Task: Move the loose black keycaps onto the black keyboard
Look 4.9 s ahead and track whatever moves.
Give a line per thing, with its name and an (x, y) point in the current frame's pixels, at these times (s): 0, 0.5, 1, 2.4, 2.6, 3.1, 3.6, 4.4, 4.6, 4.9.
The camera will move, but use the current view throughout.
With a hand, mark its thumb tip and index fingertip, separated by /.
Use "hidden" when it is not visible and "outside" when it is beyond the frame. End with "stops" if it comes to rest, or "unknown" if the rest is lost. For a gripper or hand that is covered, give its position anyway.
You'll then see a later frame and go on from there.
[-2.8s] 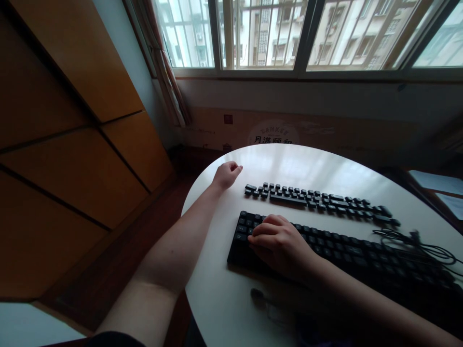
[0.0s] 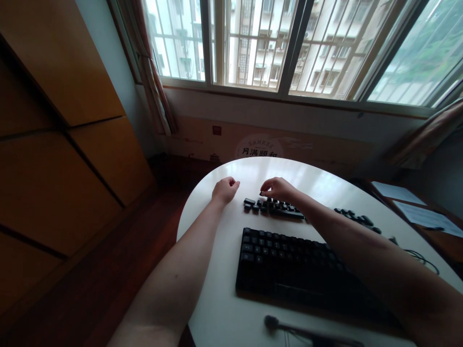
black keycap: (262, 194) (272, 256) (269, 261) (267, 260) (269, 259) (269, 262) (269, 263) (269, 259) stops
right hand: (263, 193)/(261, 193) (278, 257)/(271, 256) (276, 263)/(271, 268) (277, 265)/(269, 266) (279, 263)/(269, 257) (277, 263)/(275, 270) (274, 267)/(272, 275) (289, 265)/(269, 267) (287, 264)/(269, 266) (288, 253)/(272, 256)

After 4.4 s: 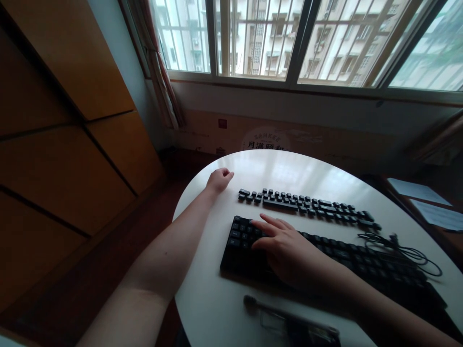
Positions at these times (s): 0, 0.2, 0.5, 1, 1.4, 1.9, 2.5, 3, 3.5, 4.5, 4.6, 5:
black keycap: (265, 191) (265, 191) (265, 191) (265, 191) (263, 191) (264, 246) (262, 250) stops
right hand: (271, 253)/(252, 253) (269, 252)/(251, 253) (269, 242)/(254, 244) (268, 187)/(264, 188) (265, 189)/(261, 188) (268, 248)/(264, 245) (265, 252)/(259, 258) (262, 252)/(258, 256) (269, 258)/(258, 256) (281, 196)/(274, 195) (279, 189)/(274, 189) (272, 191)/(268, 191)

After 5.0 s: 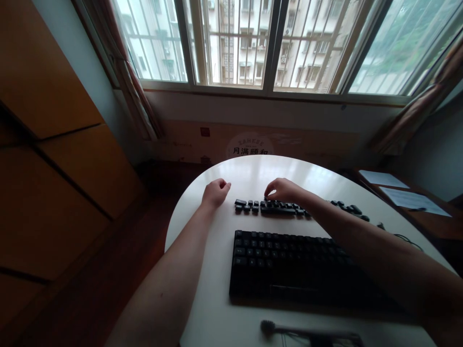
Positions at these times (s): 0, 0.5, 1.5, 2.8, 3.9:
black keycap: (266, 198) (268, 197) (283, 266) (279, 263) (278, 263)
right hand: (269, 198)/(265, 199) (272, 200)/(269, 200) (286, 269)/(282, 278) (291, 279)/(280, 274) (295, 199)/(290, 199)

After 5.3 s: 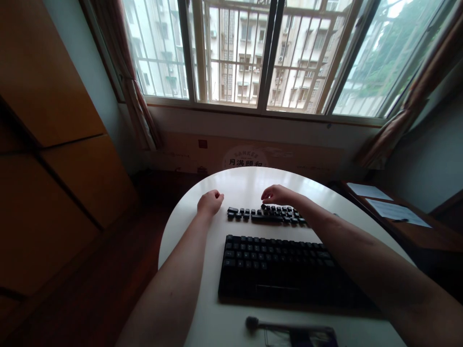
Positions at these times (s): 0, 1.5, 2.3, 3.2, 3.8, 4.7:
black keycap: (263, 205) (286, 249) (269, 267) (278, 266) (273, 266) (273, 266)
right hand: (263, 203)/(262, 202) (293, 259)/(287, 254) (274, 272)/(268, 268) (281, 267)/(279, 263) (277, 265)/(275, 274) (285, 279)/(273, 272)

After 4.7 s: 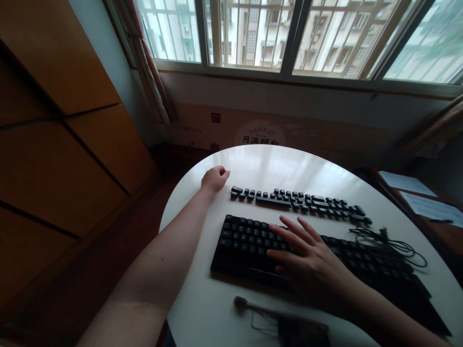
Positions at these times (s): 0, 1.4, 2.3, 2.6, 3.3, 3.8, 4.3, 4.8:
black keycap: (276, 191) (274, 189) (294, 231) (289, 254) (276, 255) stops
right hand: (280, 268)/(268, 258) (276, 191)/(273, 189) (299, 240)/(294, 234) (289, 257)/(289, 257) (278, 260)/(274, 260) (277, 259)/(277, 261) (287, 265)/(276, 263) (294, 252)/(279, 251)

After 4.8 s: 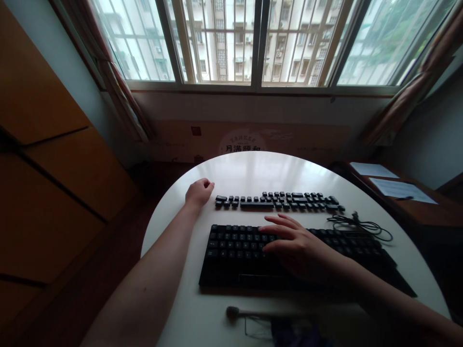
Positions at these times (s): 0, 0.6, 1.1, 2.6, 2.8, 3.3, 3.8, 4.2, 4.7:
black keycap: (265, 195) (265, 195) (264, 193) (275, 253) (274, 254) (272, 256) (274, 249) (275, 258) (279, 204)
right hand: (279, 251)/(265, 253) (270, 188)/(265, 190) (264, 195)/(262, 194) (280, 256)/(275, 258) (280, 256)/(275, 259) (277, 257)/(281, 264) (279, 249)/(280, 255) (281, 258)/(287, 271) (280, 206)/(279, 209)

